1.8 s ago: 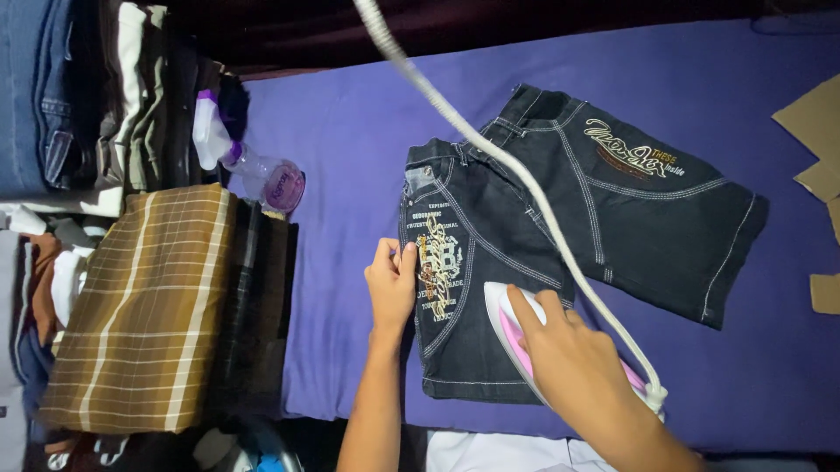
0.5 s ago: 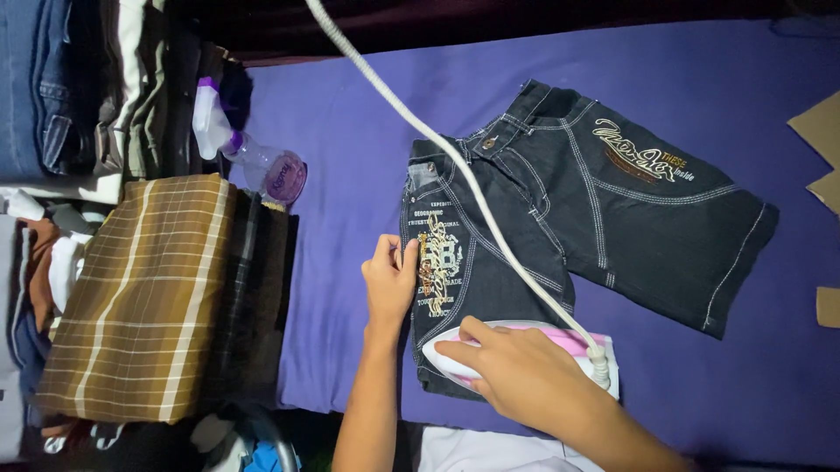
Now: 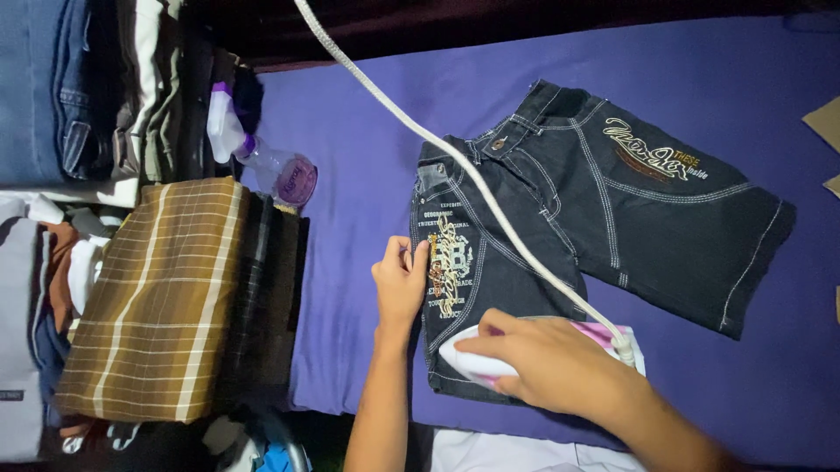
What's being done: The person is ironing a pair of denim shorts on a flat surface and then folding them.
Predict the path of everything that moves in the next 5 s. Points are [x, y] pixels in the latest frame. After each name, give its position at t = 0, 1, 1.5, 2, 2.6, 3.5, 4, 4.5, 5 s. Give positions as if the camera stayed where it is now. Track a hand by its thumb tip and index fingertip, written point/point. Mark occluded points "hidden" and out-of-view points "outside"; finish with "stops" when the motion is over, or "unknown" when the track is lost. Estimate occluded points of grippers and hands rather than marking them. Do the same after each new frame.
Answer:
pink and white iron: [541, 354] [562, 350] [552, 321] [557, 381] [532, 366] [575, 344] [528, 314] [489, 252] [497, 262]
right hand: [496, 400]/[450, 358] [509, 366]/[475, 314] [514, 302]/[509, 253] [507, 432]/[459, 390] [467, 382]/[446, 339] [531, 324]/[519, 272] [473, 316]/[453, 270] [454, 228]/[447, 188] [449, 246]/[441, 212]

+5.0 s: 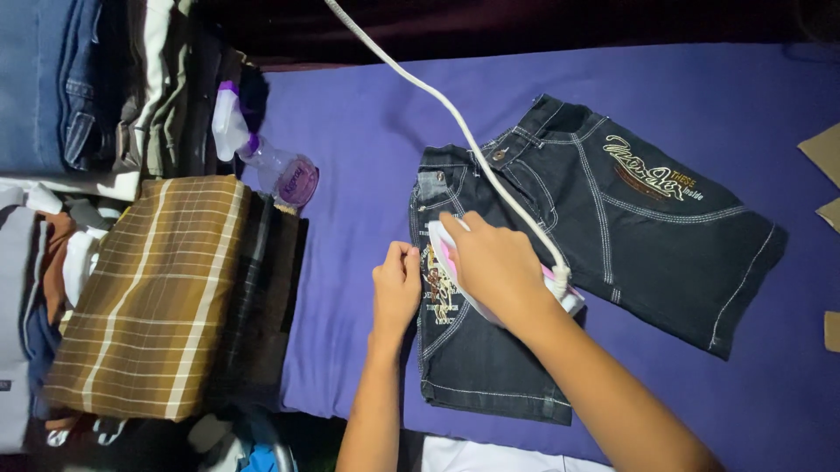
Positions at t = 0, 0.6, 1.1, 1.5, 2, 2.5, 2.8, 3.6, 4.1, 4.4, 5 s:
pink and white iron: [499, 271] [500, 297] [379, 28] [345, 38] [377, 56] stops
dark denim shorts: [571, 249] [557, 242] [540, 250] [527, 212] [537, 227] [561, 255] [558, 256] [579, 293] [590, 298] [565, 256] [557, 283]
left hand: [413, 247]/[412, 254] [427, 177]/[410, 187] [430, 178]/[419, 191] [432, 175]/[419, 186] [426, 171]/[421, 186] [417, 177]/[416, 189] [402, 178]/[416, 192] [396, 227]/[404, 250] [422, 272]/[409, 262] [406, 227]/[396, 231] [395, 262]/[379, 267]
right hand: [452, 253]/[445, 219] [475, 306]/[466, 254] [457, 76]/[449, 6] [383, 63]/[400, 26] [478, 115]/[484, 69] [516, 397]/[509, 375] [500, 419]/[496, 392] [699, 360]/[688, 344] [709, 303]/[688, 294] [675, 212]/[673, 206] [662, 227]/[658, 230]

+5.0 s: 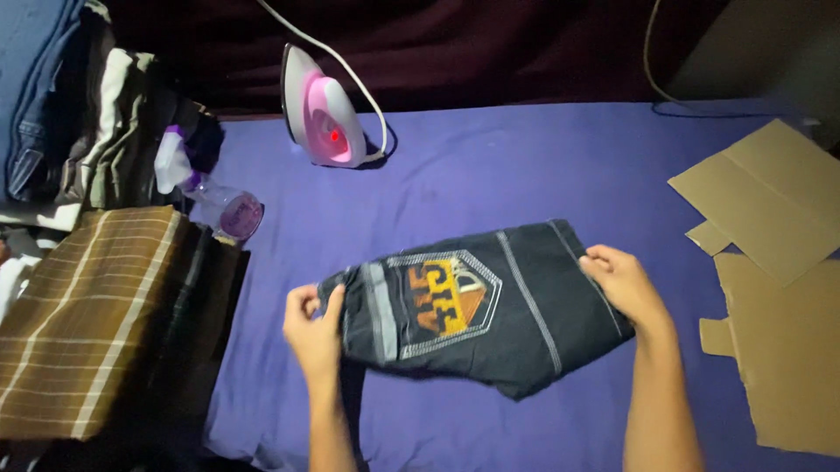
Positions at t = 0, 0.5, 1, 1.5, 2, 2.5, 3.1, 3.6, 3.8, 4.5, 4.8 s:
dark denim shorts: [479, 308] [482, 342] [468, 341] [471, 344] [468, 335] [462, 327] [464, 323] [463, 344] [466, 353] [460, 285] [473, 317]
left hand: [338, 289]/[323, 294] [420, 312]/[404, 279] [517, 243]/[515, 231] [519, 249]/[508, 233] [460, 262]/[453, 248] [370, 298]/[363, 297] [379, 304]/[366, 285] [374, 336]/[361, 315] [363, 354]/[355, 322] [357, 349]/[352, 339] [342, 356]/[326, 330]
right hand: [583, 263]/[583, 267] [560, 268]/[564, 256] [547, 265]/[552, 253] [545, 266]/[550, 258] [546, 255]/[553, 246] [536, 232]/[544, 223] [522, 242]/[527, 214] [531, 250]/[536, 234] [546, 261]/[533, 246] [576, 269]/[574, 251] [607, 267]/[611, 254]

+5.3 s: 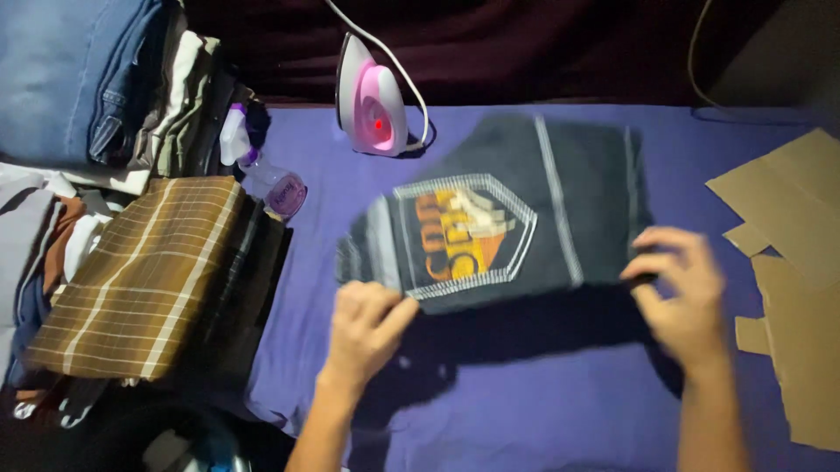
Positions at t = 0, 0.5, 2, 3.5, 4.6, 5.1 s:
dark denim shorts: [499, 216] [516, 318] [511, 324] [524, 325] stops
left hand: [402, 315]/[412, 301] [433, 389]/[443, 377] [543, 243]/[538, 235] [524, 217]/[514, 226] stops
right hand: [635, 280]/[633, 269] [631, 378]/[631, 371] [571, 307]/[592, 265] [624, 284]/[643, 249] [576, 297]/[607, 258] [646, 283]/[655, 281]

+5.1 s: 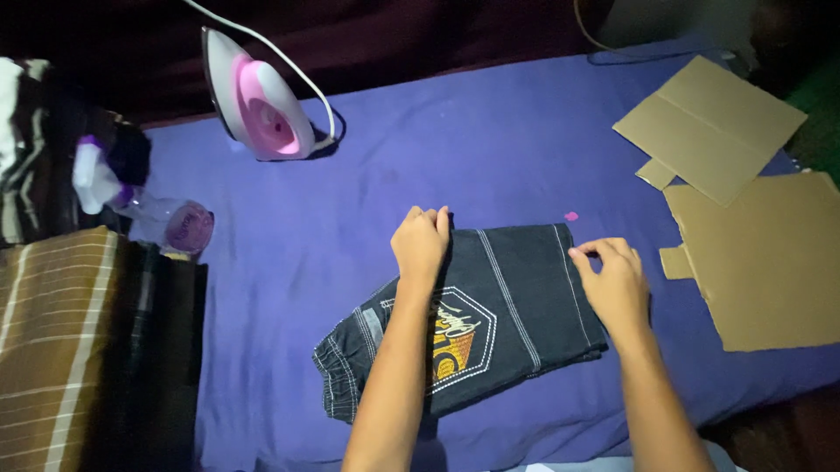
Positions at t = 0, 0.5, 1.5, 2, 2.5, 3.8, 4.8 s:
dark denim shorts: [470, 317] [468, 317] [467, 317] [466, 323] [525, 315] [477, 335] [475, 334]
left hand: [444, 208]/[436, 222] [444, 210]/[435, 226] [532, 331]/[504, 287] [553, 394]/[537, 338] [549, 393]/[571, 341] [528, 418]/[501, 392] [487, 445]/[484, 446]
right hand: [574, 253]/[582, 249] [572, 240]/[578, 242] [556, 262]/[577, 250] [543, 284]/[579, 266] [623, 294]/[620, 274] [454, 324]/[455, 309] [428, 335]/[435, 283]

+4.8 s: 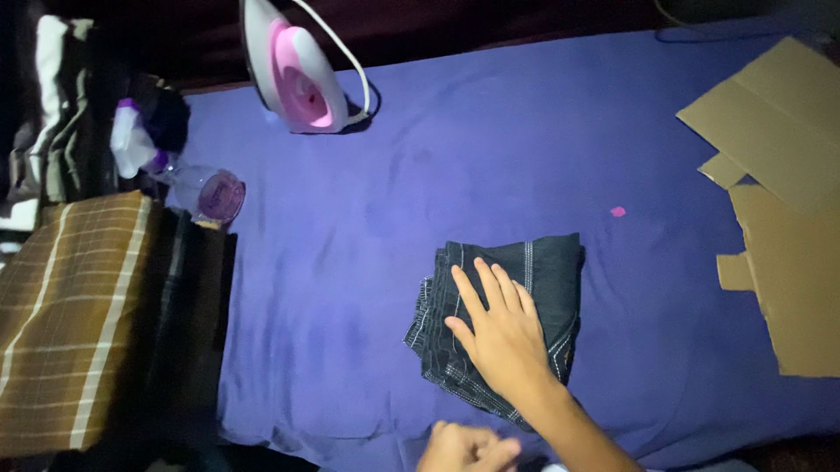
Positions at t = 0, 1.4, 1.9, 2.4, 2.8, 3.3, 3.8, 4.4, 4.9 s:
dark denim shorts: [499, 321] [500, 315] [498, 313] [501, 312] [500, 322] [512, 335] [503, 346] [472, 275] [466, 275]
left hand: [503, 432]/[501, 432] [511, 336]/[479, 289] [530, 344]/[484, 295] [537, 330]/[493, 291] [515, 293]/[495, 250] [461, 295]/[422, 264] [453, 309]/[416, 289] [489, 280]/[462, 232] [424, 262]/[420, 228]
right hand: [449, 318]/[460, 265] [494, 288]/[529, 242] [492, 291]/[527, 245] [503, 312]/[531, 268] [493, 355]/[517, 305] [536, 356]/[565, 311] [546, 328]/[543, 321] [508, 308]/[513, 317] [449, 257]/[451, 221]

